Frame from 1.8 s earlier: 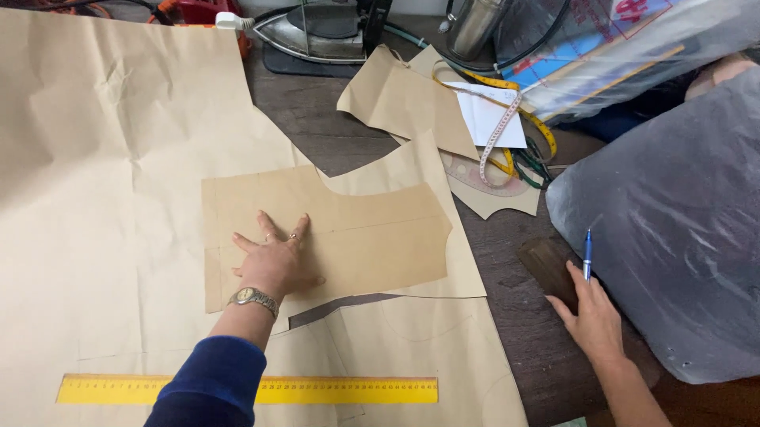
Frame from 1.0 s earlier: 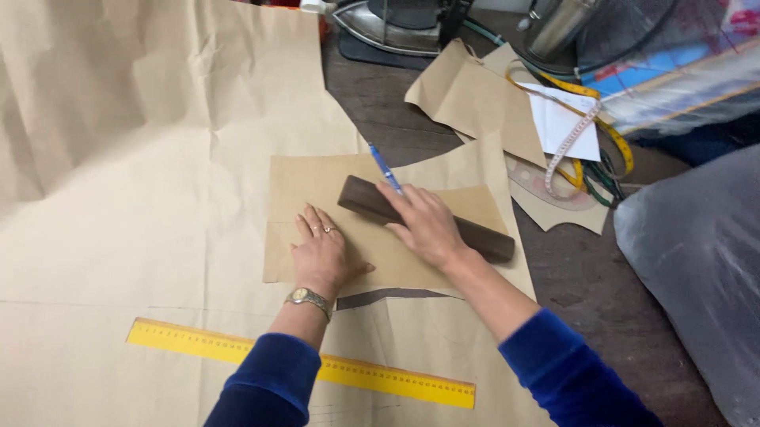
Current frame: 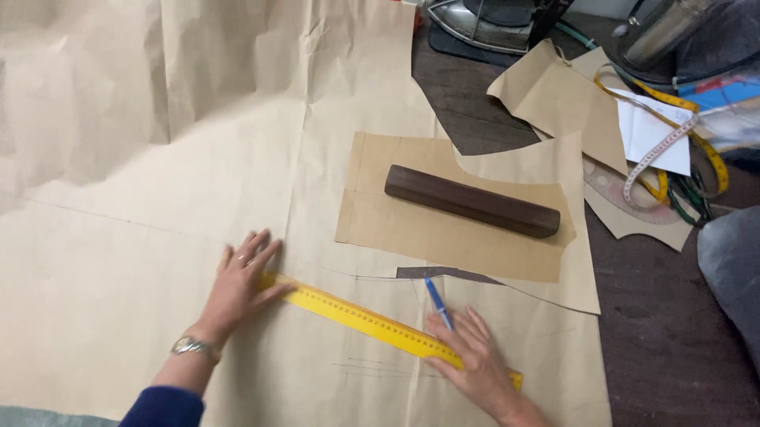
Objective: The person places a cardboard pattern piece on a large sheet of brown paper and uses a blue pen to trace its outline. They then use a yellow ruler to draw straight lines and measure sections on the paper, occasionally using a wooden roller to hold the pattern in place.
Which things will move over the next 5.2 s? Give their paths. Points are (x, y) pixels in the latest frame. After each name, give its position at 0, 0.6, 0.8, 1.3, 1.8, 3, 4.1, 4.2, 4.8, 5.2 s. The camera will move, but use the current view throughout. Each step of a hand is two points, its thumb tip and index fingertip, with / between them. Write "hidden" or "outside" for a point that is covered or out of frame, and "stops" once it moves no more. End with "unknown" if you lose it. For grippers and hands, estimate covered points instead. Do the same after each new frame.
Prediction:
blue pen: (439, 305) (391, 289) (340, 260) (309, 259) (391, 243) (408, 242) stops
yellow ruler: (386, 331) (324, 302) (196, 257) (155, 238) (161, 235) (175, 233) (180, 238) stops
left hand: (293, 286)/(281, 240) (227, 270)/(230, 257) (123, 232)/(115, 228) (66, 234)/(39, 218) (66, 232)/(40, 210) (153, 236)/(156, 229) (205, 248)/(210, 226) (216, 255)/(223, 232) (218, 251)/(238, 240) (216, 250)/(238, 240)
right hand: (427, 354)/(427, 321) (369, 326)/(370, 301) (327, 297)/(322, 274) (301, 288)/(295, 275) (360, 275)/(371, 251) (379, 268)/(393, 245) stops

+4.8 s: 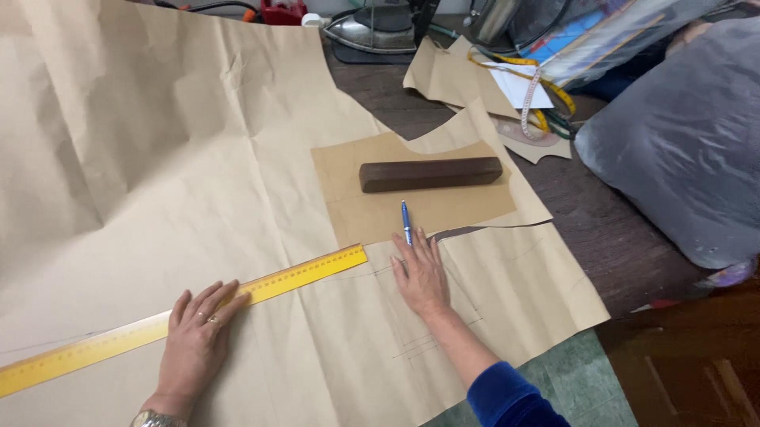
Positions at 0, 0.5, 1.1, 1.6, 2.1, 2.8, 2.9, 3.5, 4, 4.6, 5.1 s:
blue pen: (406, 224) (407, 223) (406, 223) (405, 226) (407, 228) (373, 232) (365, 234) (365, 242) stops
yellow ruler: (186, 319) (187, 316) (190, 311) (202, 311) (197, 313) (196, 313) (195, 313) (191, 316) stops
right hand: (392, 259)/(394, 234) (392, 258)/(393, 234) (392, 260)/(392, 237) (392, 263)/(391, 240) (393, 264)/(393, 242) (371, 253)/(359, 238) (363, 253)/(351, 240) (353, 262)/(347, 251) (352, 264)/(348, 253) (351, 263)/(346, 254) (356, 258)/(350, 249)

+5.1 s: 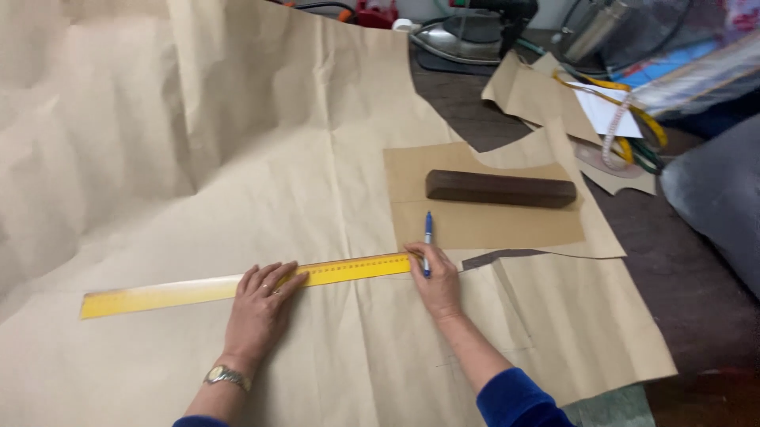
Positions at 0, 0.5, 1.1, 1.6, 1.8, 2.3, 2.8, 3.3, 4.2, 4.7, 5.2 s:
left hand: (289, 291)/(305, 274) (293, 293)/(306, 275) (290, 295)/(304, 283) (289, 293)/(302, 283) (289, 293)/(303, 283) (290, 295)/(301, 284) (297, 297)/(301, 287) (288, 293)/(299, 281) (348, 348)/(356, 303) (286, 351)/(287, 306) (282, 348)/(284, 306)

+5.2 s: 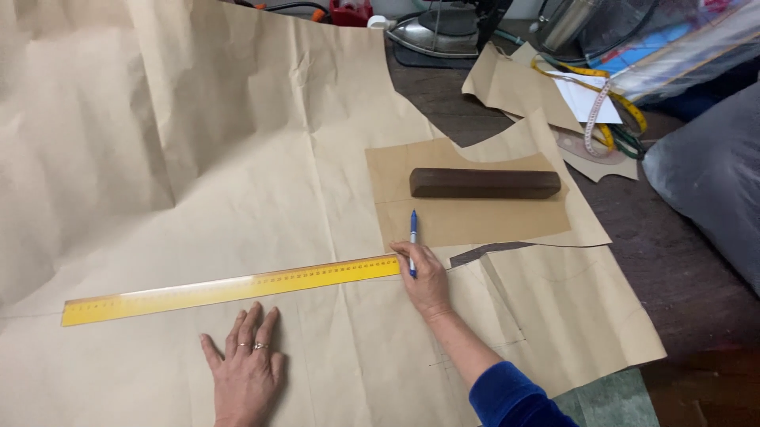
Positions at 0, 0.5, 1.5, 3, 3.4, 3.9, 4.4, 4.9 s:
blue pen: (412, 241) (414, 240) (411, 220) (485, 141) (491, 137) (492, 216) (499, 224) (614, 171)
yellow ruler: (240, 288) (241, 288) (253, 291) (253, 291) (253, 291) (248, 294) (348, 287) (454, 217)
dark wooden block: (484, 184) (484, 184) (484, 184) (469, 176) stops
left hand: (274, 354)/(272, 311) (270, 353)/(271, 313) (415, 235)/(420, 221) (476, 242)/(447, 207) (476, 243)/(446, 208) (324, 300)/(314, 271) (406, 277)/(397, 272) (413, 239)/(404, 215)
right hand: (402, 256)/(395, 246) (405, 256)/(396, 247) (403, 271)/(402, 251) (491, 189)/(481, 160) (481, 184)/(478, 160) (485, 236)/(473, 224) (488, 250)/(482, 236) (583, 182)/(588, 177)

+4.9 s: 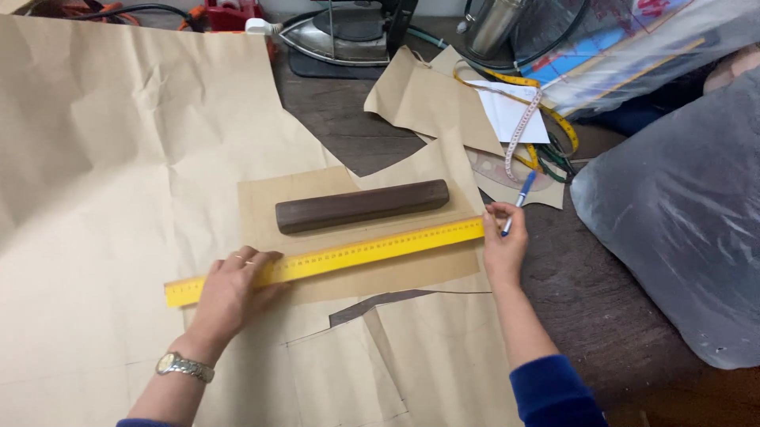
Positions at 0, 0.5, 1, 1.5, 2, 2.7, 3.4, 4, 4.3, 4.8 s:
blue pen: (519, 203) (504, 210) (496, 216) stops
yellow ruler: (332, 260) (336, 247) (328, 248) (323, 245) (324, 245) (324, 244) (324, 243) (340, 239) stops
left hand: (286, 285)/(279, 256) (223, 282)/(218, 262) (211, 289)/(207, 270) (211, 287)/(207, 270) (217, 290)/(213, 271) (218, 289)/(215, 268) (218, 282)/(218, 268) (228, 289)/(220, 264) stops
right hand: (486, 214)/(492, 209) (470, 228)/(482, 219) (471, 232)/(478, 224) (473, 229)/(478, 224) stops

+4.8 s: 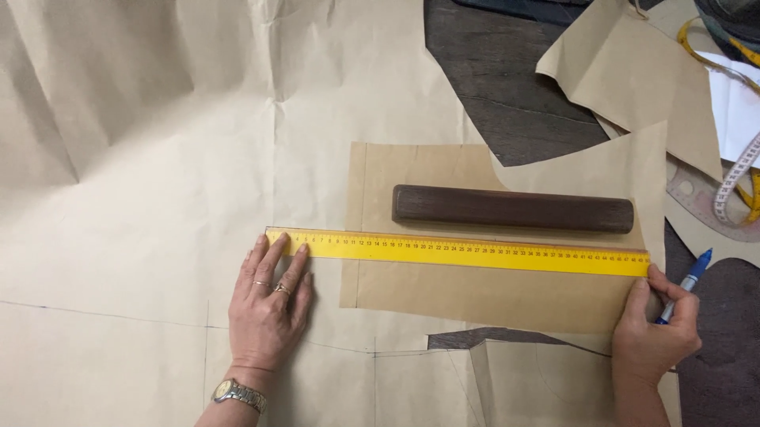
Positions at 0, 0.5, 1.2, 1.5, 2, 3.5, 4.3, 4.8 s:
blue pen: (688, 282) (686, 283) (691, 281) (690, 283) (690, 281) (707, 305) (294, 213) (296, 216)
yellow ruler: (455, 253) (448, 252) (430, 249) (429, 248) (431, 247) (442, 255) (437, 272) (442, 271)
left hand: (308, 274)/(306, 248) (306, 273)/(305, 247) (301, 262)/(303, 246) (300, 262)/(303, 246) (301, 259)/(304, 246) (370, 317)/(355, 244) (331, 306)/(307, 269) (347, 310)/(317, 261)
right hand: (646, 281)/(656, 280) (648, 281)/(655, 280) (643, 283)/(653, 281) (643, 281)/(653, 280) (641, 279)/(653, 279) (676, 291)/(676, 286) (288, 209)/(287, 205) (289, 211)/(288, 210)

